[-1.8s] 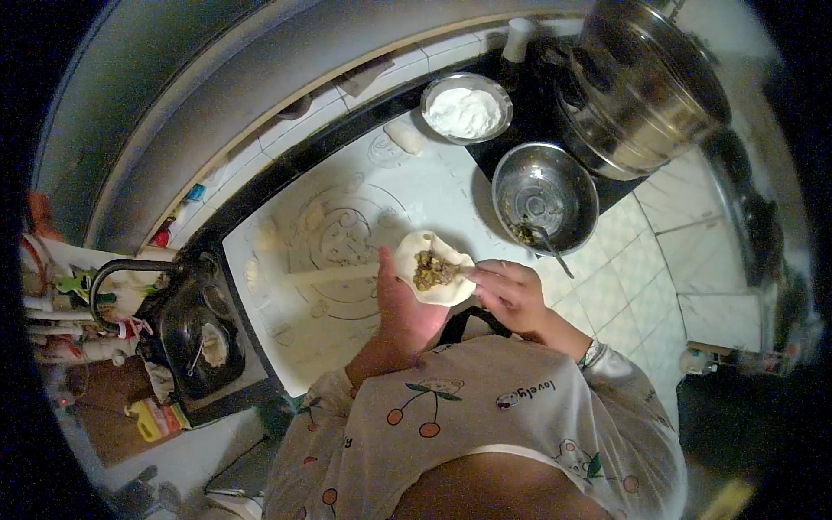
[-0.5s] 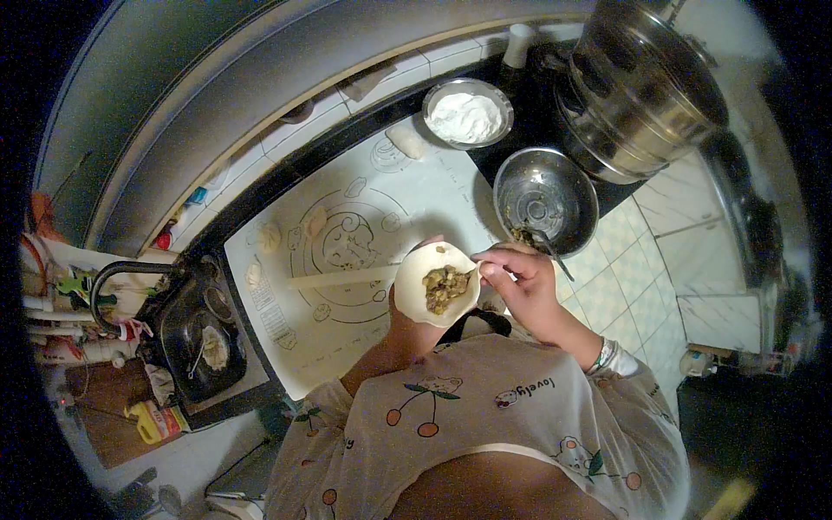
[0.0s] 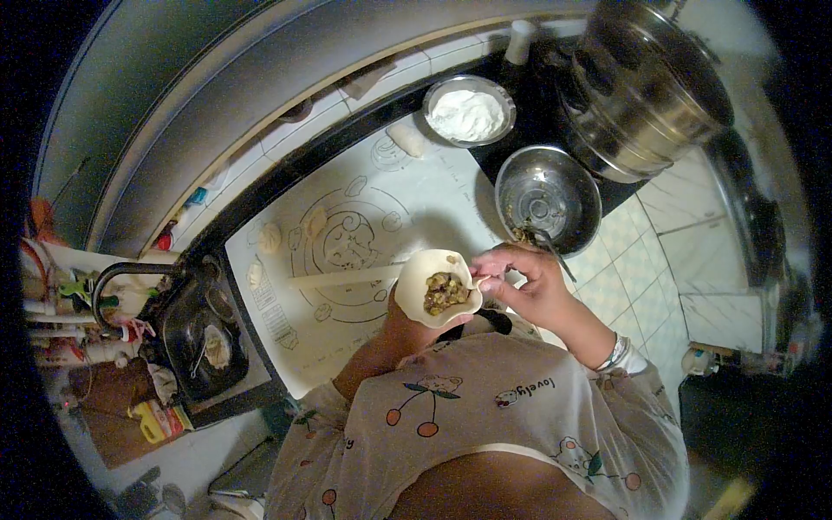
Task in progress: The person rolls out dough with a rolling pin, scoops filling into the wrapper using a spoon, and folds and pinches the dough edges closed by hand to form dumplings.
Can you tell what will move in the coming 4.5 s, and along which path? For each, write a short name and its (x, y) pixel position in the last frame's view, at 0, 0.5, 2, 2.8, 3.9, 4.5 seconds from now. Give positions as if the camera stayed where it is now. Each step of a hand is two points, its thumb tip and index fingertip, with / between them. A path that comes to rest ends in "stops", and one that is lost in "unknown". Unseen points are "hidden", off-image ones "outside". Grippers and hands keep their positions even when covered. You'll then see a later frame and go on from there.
filled dumpling: (438, 287) (445, 289) (451, 282) (467, 277) (465, 282) (479, 296)
left hand: (472, 318)/(456, 268) (467, 331)/(462, 272) (482, 315)/(469, 264) (490, 319)/(484, 263) (492, 301)/(480, 261) (500, 317)/(499, 274)
right hand: (482, 288)/(476, 267) (486, 307)/(470, 290) (492, 295)/(491, 269) (508, 269)/(505, 259) (501, 280)/(498, 263) (507, 284)/(502, 270)

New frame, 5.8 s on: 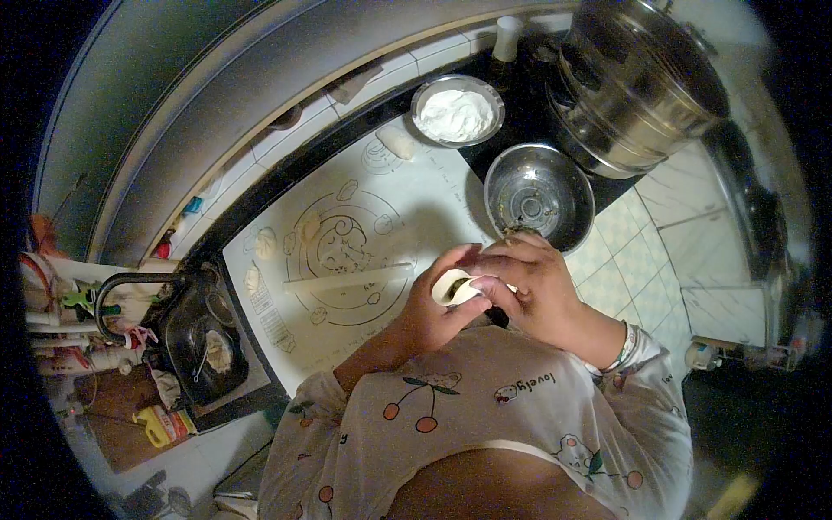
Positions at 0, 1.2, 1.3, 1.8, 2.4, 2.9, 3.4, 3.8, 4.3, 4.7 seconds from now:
filled dumpling: (458, 289) (465, 301) (470, 298) (477, 324) (479, 328) (474, 330) (470, 341) (457, 333) (455, 325) (457, 313)
left hand: (484, 296)/(475, 263) (460, 297)/(485, 288) (460, 295)/(476, 282) (462, 302)/(484, 306) (467, 323)/(493, 310) (467, 327)/(493, 305) (459, 338)/(486, 321) (454, 338)/(470, 310) (459, 339)/(470, 294) (460, 327)/(465, 279)
right hand: (481, 286)/(477, 272) (474, 306)/(464, 283) (472, 310)/(464, 286) (479, 320)/(466, 304) (482, 330)/(477, 313) (476, 332)/(469, 312) (457, 342)/(439, 325) (452, 338)/(442, 314) (457, 326)/(456, 313) (467, 318)/(466, 300)

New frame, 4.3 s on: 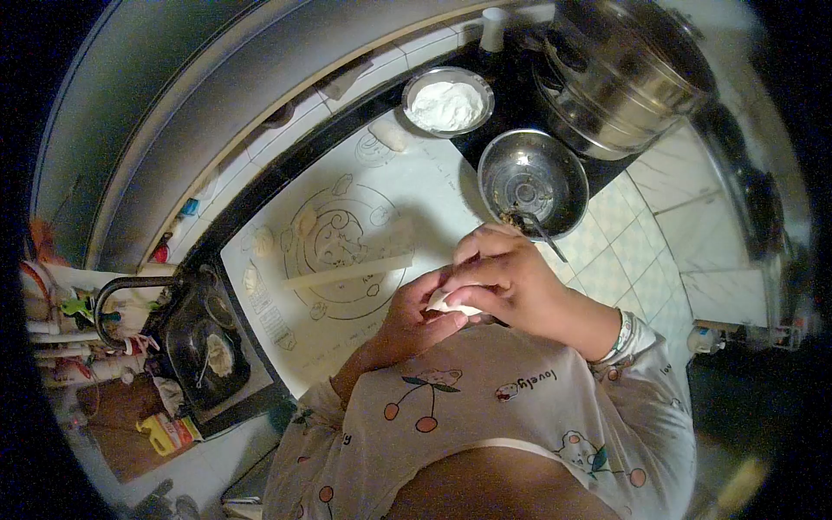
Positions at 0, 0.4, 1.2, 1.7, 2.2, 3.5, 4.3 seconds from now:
filled dumpling: (455, 303) (457, 291) (450, 289) (447, 284) (453, 271) (430, 279) (347, 221)
left hand: (460, 318)/(468, 273) (460, 307)/(463, 258) (451, 303)/(455, 259) (451, 296)/(454, 251) (442, 281)/(435, 235) (416, 275)/(413, 267) (338, 218)/(339, 217)
right hand: (457, 301)/(455, 288) (466, 293)/(465, 274) (479, 282)/(476, 266) (483, 272)/(483, 261) (484, 230)/(434, 247) (440, 241)/(418, 262) (424, 238)/(420, 233)

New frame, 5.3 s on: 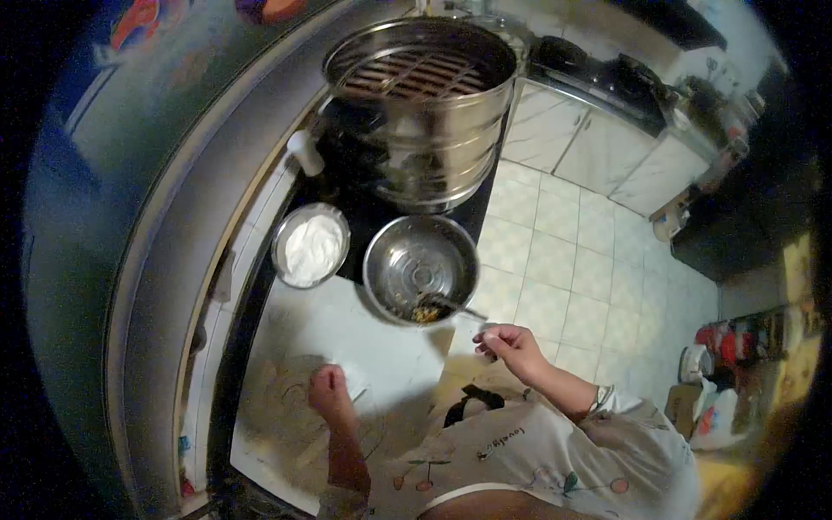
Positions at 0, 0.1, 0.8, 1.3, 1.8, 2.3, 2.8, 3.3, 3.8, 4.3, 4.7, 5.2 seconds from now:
piece of white dough: hidden hidden hidden hidden (476, 93) (470, 87) (463, 94) (469, 43) (519, 59) (568, 103) (671, 269) (603, 440)
left hand: (338, 370)/(338, 372) (380, 362)/(380, 363) (550, 188)/(546, 183) (520, 118)/(504, 114) (492, 100)/(462, 95) (474, 94)/(462, 86) (468, 92)/(456, 91) (474, 40)/(463, 40) (496, 49)/(487, 47) (570, 96)/(528, 105) (685, 312)/(628, 328) (627, 480)/(551, 501)
right hand: (485, 337)/(477, 340) (516, 311)/(506, 316) (531, 124)/(523, 111) (471, 98)/(466, 99) (475, 89)/(467, 90) (482, 82)/(458, 77) (478, 107)/(456, 94) (482, 108)/(454, 95) (503, 59)/(491, 60) (569, 107)/(555, 102) (677, 268)/(670, 294) (595, 463)/(564, 499)

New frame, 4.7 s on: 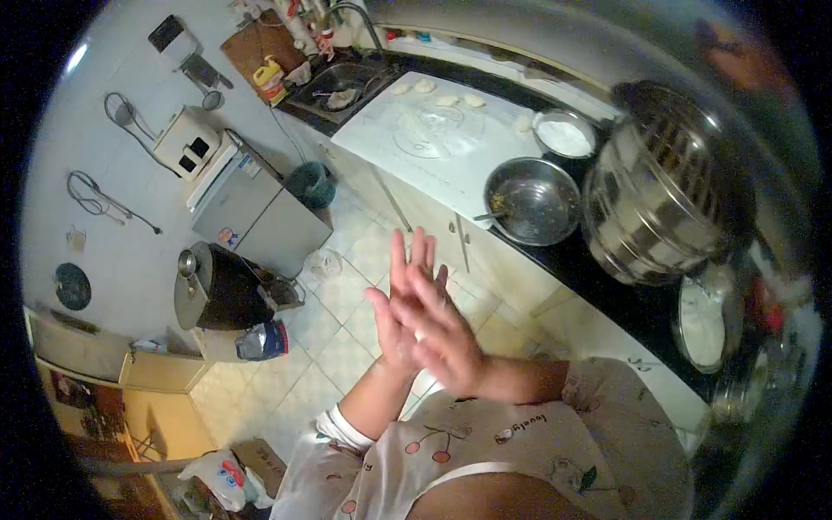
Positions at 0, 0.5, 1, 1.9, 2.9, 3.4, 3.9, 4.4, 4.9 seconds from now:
piece of white dough: (420, 338) (328, 194) (374, 134) (415, 139) (406, 134) stops
left hand: (363, 288)/(402, 233) (285, 179)/(316, 154) (373, 130)/(381, 133) (398, 152)/(411, 143) (389, 160)/(402, 145) (388, 161)/(402, 142) (382, 163)/(396, 148) (401, 137)/(407, 136) (408, 144)/(409, 146)
right hand: (415, 339)/(396, 292) (318, 180)/(314, 150) (378, 125)/(383, 120) (424, 127)/(428, 134) (414, 111)/(417, 120) (412, 114)/(418, 126) (408, 115)/(412, 123) (418, 129)/(418, 136) (410, 119)/(412, 134)

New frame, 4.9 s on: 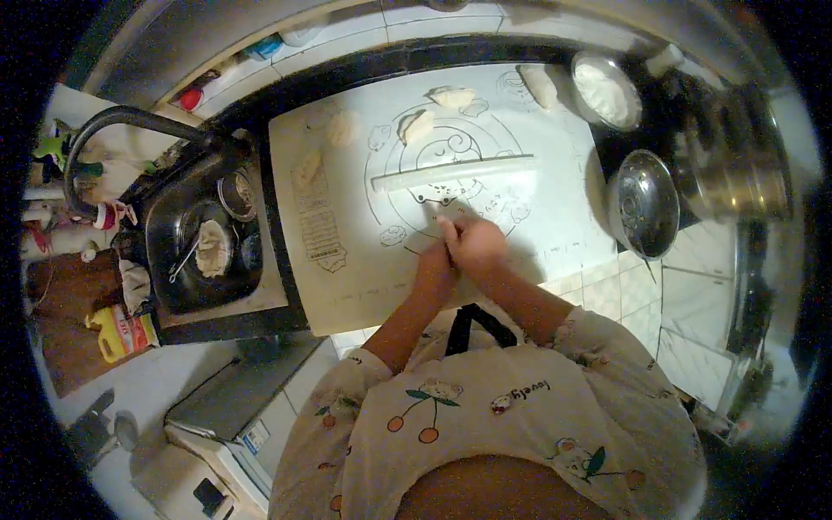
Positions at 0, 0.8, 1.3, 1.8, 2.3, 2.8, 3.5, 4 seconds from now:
piece of white dough: (447, 242) (444, 259) (438, 256) (433, 255) (422, 271) (434, 257) (466, 239) (453, 222)
left hand: (461, 249)/(457, 247) (447, 263)/(448, 269) (444, 268)/(445, 269) (437, 258)/(444, 262) (413, 262)/(432, 258) (427, 255)/(433, 244) (472, 241)/(467, 227) (454, 270)/(462, 244)
right hand: (442, 218)/(456, 232) (423, 208)/(436, 215) (407, 200)/(420, 209) (406, 195)/(417, 205) (408, 251)/(417, 253) (471, 212)/(462, 218) (480, 223)/(467, 233) (446, 191)/(459, 210)

